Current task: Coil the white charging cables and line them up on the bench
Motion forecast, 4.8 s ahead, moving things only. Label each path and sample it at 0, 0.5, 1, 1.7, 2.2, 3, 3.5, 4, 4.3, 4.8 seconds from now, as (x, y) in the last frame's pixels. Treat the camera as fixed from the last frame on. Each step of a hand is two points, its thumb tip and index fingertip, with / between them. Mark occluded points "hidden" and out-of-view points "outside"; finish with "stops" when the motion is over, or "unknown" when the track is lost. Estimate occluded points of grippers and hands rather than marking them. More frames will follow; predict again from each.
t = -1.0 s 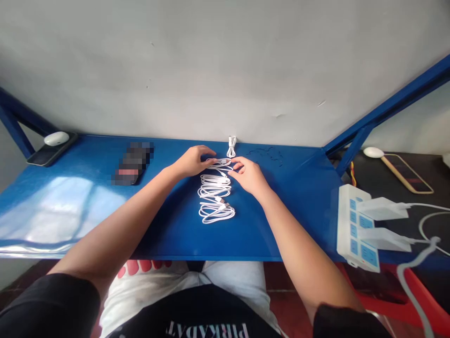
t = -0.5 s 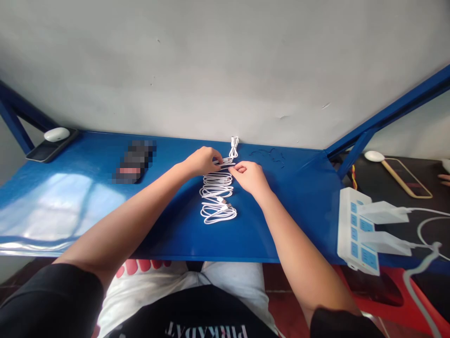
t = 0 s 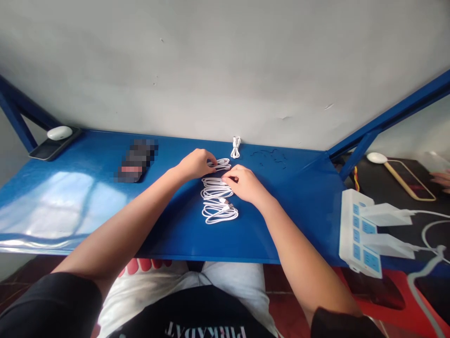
white charging cable: (220, 165) (221, 167) (226, 161) (222, 172) (231, 160) (220, 167) (226, 173) (224, 178) (218, 177) (213, 168)
left hand: (217, 171)/(217, 166) (217, 166)/(221, 167) (226, 160)/(226, 159) (178, 149)/(176, 147) (85, 131)/(73, 124) outside (100, 138)/(90, 135) (173, 184)/(169, 179) (186, 175)/(183, 171) (206, 158)/(198, 165)
right hand: (226, 178)/(222, 181) (229, 168)/(231, 167) (233, 155)/(236, 154) (276, 153)/(280, 150) (359, 166)/(375, 163) (401, 166)/(424, 165) (375, 176)/(393, 171) (281, 191)/(281, 188) (259, 181)/(256, 179) (219, 163)/(223, 162)

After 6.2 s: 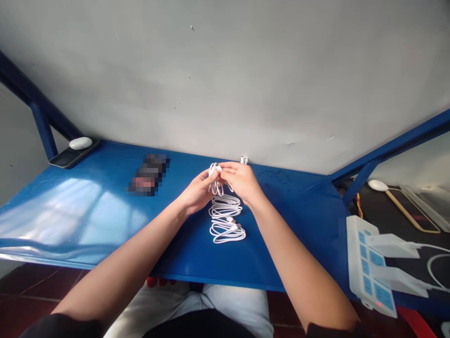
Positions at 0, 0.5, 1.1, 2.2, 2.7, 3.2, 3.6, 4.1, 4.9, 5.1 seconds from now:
white charging cable: (216, 178) (214, 181) (222, 184) (224, 182) (223, 185) (224, 184) (224, 187) (220, 182) (216, 178) (212, 176)
left hand: (220, 172)/(222, 171) (222, 174)/(219, 171) (234, 201)/(222, 189) (228, 193)/(226, 188) (234, 201)/(229, 190) (237, 200)/(229, 190) (236, 207)/(230, 192) (236, 200)/(227, 186) (230, 187)/(224, 186) (227, 182)/(218, 184)
right hand: (214, 169)/(215, 167) (230, 173)/(232, 176) (224, 186)/(225, 182) (217, 187)/(218, 186) (219, 193)/(222, 191) (227, 182)/(225, 181) (226, 183)/(227, 183) (234, 183)/(238, 177) (268, 173)/(269, 171) (294, 177)/(295, 176)

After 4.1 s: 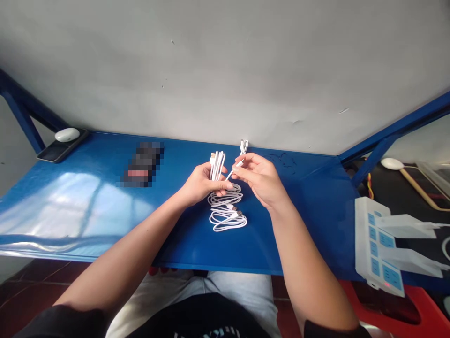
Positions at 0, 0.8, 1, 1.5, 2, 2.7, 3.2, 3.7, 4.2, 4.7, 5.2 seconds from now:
white charging cable: (217, 168) (213, 164) (208, 163) (208, 163) (215, 168) (217, 170) (223, 168) (223, 166) (229, 181) (228, 175) (222, 170)
black twist tie: hidden hidden (293, 165) (294, 165) hidden hidden (226, 176) (223, 174) hidden hidden hidden
left hand: (235, 187)/(225, 173) (229, 173)/(222, 172) (225, 168)/(215, 171) (224, 169)/(217, 171) (227, 178)/(218, 180) (225, 184)/(220, 185) (224, 169)/(227, 177) (223, 165)/(225, 173) (228, 180)/(225, 195) (232, 166)/(225, 185) (231, 167)/(230, 172)
right hand: (232, 168)/(236, 162) (270, 156)/(272, 153) (299, 159)/(300, 158) (297, 159)/(298, 161) (223, 169)/(221, 169) (225, 176)/(218, 178) (230, 175)/(225, 178) (226, 179)/(232, 168) (225, 195)/(222, 187) (224, 187)/(223, 184) (228, 178)/(222, 183)

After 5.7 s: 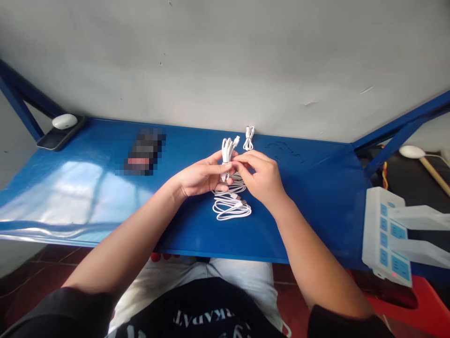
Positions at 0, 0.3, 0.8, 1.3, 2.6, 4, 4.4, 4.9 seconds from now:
left hand: (231, 166)/(237, 157) (231, 165)/(240, 159) (231, 167)/(240, 164) (236, 161)/(238, 168) (235, 161)/(237, 160) (236, 156)/(236, 163) (234, 159)/(234, 167) (233, 158)/(234, 164)
right hand: (236, 164)/(232, 161) (232, 165)/(238, 140) (234, 167)/(235, 142) (235, 167)/(237, 150) (233, 165)/(236, 158) (233, 165)/(232, 161) stops

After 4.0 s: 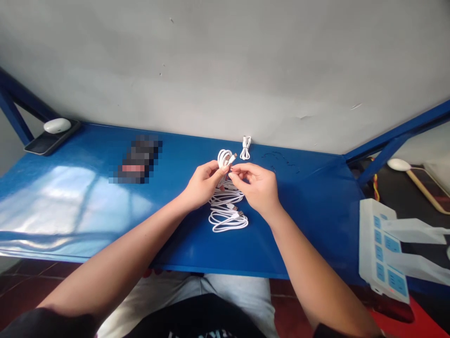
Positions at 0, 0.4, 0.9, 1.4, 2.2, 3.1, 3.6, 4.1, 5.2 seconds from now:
white charging cable: (225, 164) (224, 169) (225, 170) (226, 167) (236, 148) stops
white charging cable: (227, 189) (227, 189) (227, 189) (227, 189) (227, 189) (225, 183) (224, 179) (226, 180) (228, 166)
left hand: (234, 167)/(234, 173) (232, 170)/(232, 177) (230, 169)/(231, 174) (231, 168)/(232, 170) (237, 151)/(234, 145) (221, 181)/(223, 177) (217, 176)/(217, 175) (228, 180)/(225, 180) (226, 167)/(224, 167)
right hand: (231, 175)/(230, 171) (234, 174)/(228, 171) (234, 173)/(227, 171) (233, 170)/(229, 168) (232, 174)/(231, 177) (234, 183)/(228, 179) (235, 177)/(235, 174) (233, 173)/(233, 170) (230, 168)/(233, 161)

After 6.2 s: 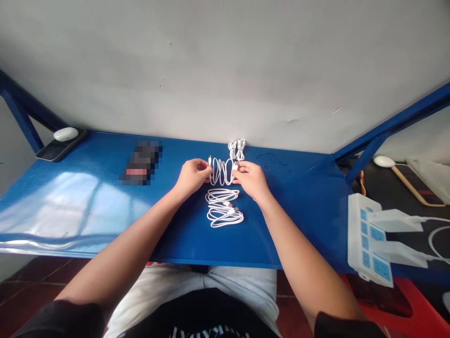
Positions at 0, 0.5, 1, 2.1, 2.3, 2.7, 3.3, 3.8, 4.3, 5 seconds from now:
white charging cable: (221, 171) (224, 174) (229, 182) (224, 178) (222, 175) (222, 172) (224, 168) (224, 166) (227, 164) (229, 162)
left hand: (215, 170)/(211, 171) (176, 160)/(171, 158) (119, 155)/(114, 150) (179, 175)/(175, 173) (194, 174)/(190, 173) (219, 174)/(215, 171) (231, 173)/(222, 168) (229, 171)/(229, 164) (230, 171)/(231, 165) (230, 175)/(230, 170)
right hand: (231, 172)/(231, 167) (274, 170)/(279, 164) (327, 184)/(337, 180) (271, 179)/(272, 174) (253, 179)/(250, 174) (228, 176)/(224, 174) (227, 170)/(227, 162) (226, 169)/(226, 160) stops

